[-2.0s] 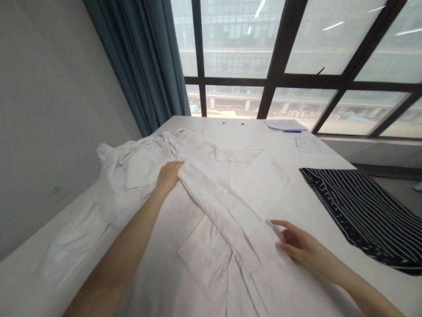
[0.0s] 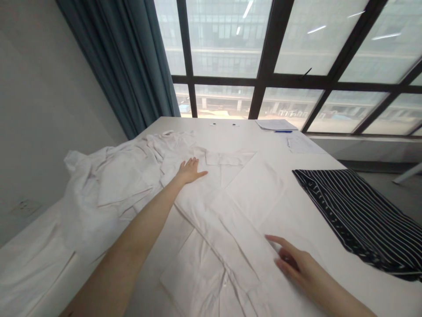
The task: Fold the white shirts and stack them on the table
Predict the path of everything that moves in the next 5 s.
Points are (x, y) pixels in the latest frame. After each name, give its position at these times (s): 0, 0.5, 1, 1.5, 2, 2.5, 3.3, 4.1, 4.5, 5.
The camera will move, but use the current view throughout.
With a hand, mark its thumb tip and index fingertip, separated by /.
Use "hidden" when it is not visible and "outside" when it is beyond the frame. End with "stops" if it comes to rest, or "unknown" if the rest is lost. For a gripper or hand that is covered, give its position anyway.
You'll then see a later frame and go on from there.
left hand: (205, 171)/(199, 160) (226, 206)/(225, 188) (199, 201)/(200, 188) (228, 232)/(233, 230) (232, 233)/(234, 231) (236, 239)/(235, 238) (224, 225)/(228, 225) (213, 215)/(227, 205) (219, 215)/(229, 208) (221, 219)/(226, 201)
right hand: (275, 257)/(264, 239) (257, 278)/(238, 260) outside/(241, 294) (243, 254)/(245, 255) (248, 250)/(249, 257) (248, 249)/(250, 257) (244, 251)/(234, 240) (248, 253)/(227, 238) (244, 250)/(231, 231) (243, 253)/(227, 237)

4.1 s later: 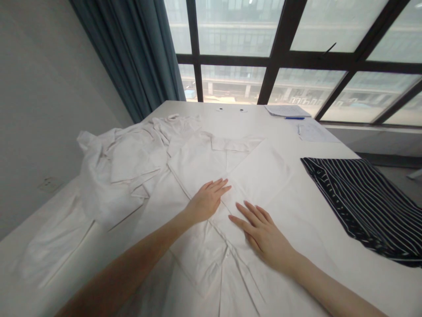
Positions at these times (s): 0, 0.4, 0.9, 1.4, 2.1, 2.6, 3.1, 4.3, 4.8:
white long-sleeved shirt: (227, 225) (227, 224) (226, 225) (226, 224) (226, 218) (224, 216) (224, 216) (225, 223) (224, 222)
left hand: (218, 196)/(231, 188) (223, 197)/(233, 191) (225, 201)/(231, 184) (216, 182)/(216, 167) (204, 149)/(198, 140) (199, 141)/(196, 134) (199, 143)/(199, 141) (177, 153)/(180, 147) (194, 161)/(189, 152)
right hand: (250, 232)/(230, 217) (246, 229)/(235, 212) (245, 231)/(230, 217) (244, 234)/(230, 216) (245, 233)/(230, 215) (247, 233)/(230, 214) (246, 232)/(229, 214) (245, 233)/(231, 215) (244, 238)/(234, 217)

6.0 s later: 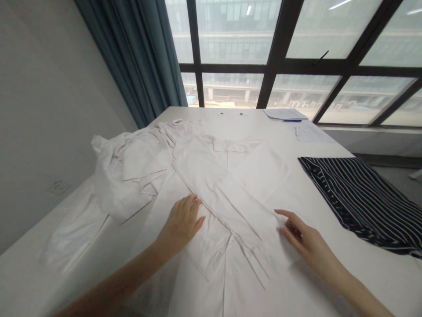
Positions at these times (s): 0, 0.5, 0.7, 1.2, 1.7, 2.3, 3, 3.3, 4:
left hand: (202, 214)/(201, 204) (190, 222)/(188, 224) (191, 220)/(188, 219) (217, 183)/(220, 172) (220, 185)/(220, 171) (235, 202)/(232, 183) (224, 222)/(234, 205) (223, 218)/(231, 201) (230, 215)/(237, 198)
right hand: (281, 227)/(275, 214) (278, 220)/(272, 212) (280, 222)/(274, 214) (264, 202)/(257, 196) (271, 213)/(267, 204) (247, 230)/(235, 212) (249, 236)/(234, 219) (249, 237)/(234, 221) (258, 221)/(248, 205)

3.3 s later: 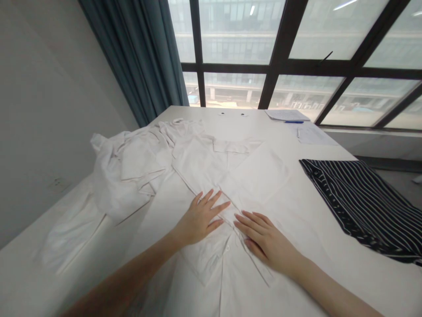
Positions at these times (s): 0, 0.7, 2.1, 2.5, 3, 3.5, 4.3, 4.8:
white long-sleeved shirt: (228, 222) (229, 225) (226, 221) (227, 218) (225, 220) (228, 235) (230, 214) (231, 214)
left hand: (222, 221)/(230, 204) (229, 217)/(236, 200) (191, 155)/(185, 146) (192, 143)/(190, 142) (164, 183)/(164, 181) (163, 176)/(167, 166) (172, 179)/(174, 168) (172, 206)/(166, 193)
right hand: (247, 241)/(232, 224) (258, 224)/(247, 208) (277, 164)/(278, 160) (271, 144)/(271, 144) (313, 206)/(310, 203) unknown

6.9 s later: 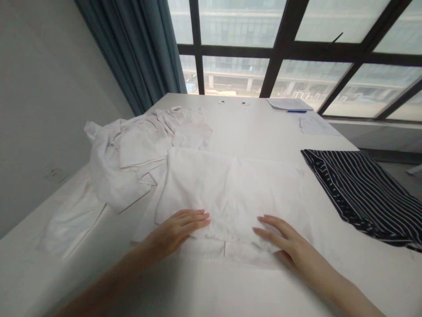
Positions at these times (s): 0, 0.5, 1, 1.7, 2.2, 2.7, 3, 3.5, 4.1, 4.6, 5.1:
left hand: (193, 228)/(211, 224) (189, 239)/(209, 229) (190, 248)/(209, 240) (204, 223)/(216, 215) (216, 257)/(223, 216) (167, 205)/(166, 191) (161, 204)/(157, 191) (164, 214)/(163, 192) (193, 231)/(204, 223) (196, 248)/(218, 243) (215, 197)/(221, 188)
right hand: (275, 244)/(254, 231) (270, 259)/(254, 241) (277, 258)/(261, 242) (269, 222)/(259, 214) (254, 258)/(242, 226) (304, 204)/(302, 194) (305, 203)/(307, 193) (306, 205)/(304, 194) (289, 216)/(282, 198) (265, 272)/(248, 230) (257, 198)/(247, 189)

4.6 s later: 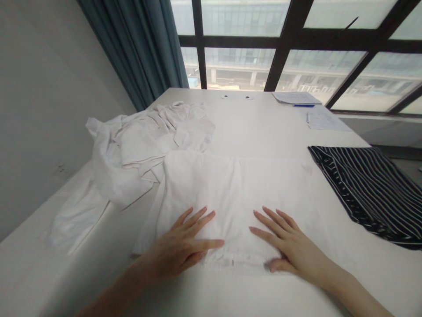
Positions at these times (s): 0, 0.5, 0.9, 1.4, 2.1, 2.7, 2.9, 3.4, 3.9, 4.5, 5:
left hand: (199, 246)/(221, 242) (218, 195)/(225, 186) (232, 176)/(231, 161) (179, 157)/(175, 147) (173, 158)/(172, 145) (172, 159)/(172, 147) (170, 155)/(170, 146) (169, 153)/(172, 147) (169, 155)/(170, 147) (180, 159)/(187, 151) (201, 170)/(199, 156)
right hand: (269, 272)/(252, 229) (262, 196)/(252, 187) (248, 175)/(245, 164) (292, 166)/(298, 156) (299, 167)/(304, 153) (300, 166)/(304, 153) (301, 167)/(303, 153) (302, 167)/(299, 156) (302, 167)/(299, 158) (302, 168)/(298, 158) (279, 174)/(274, 164)

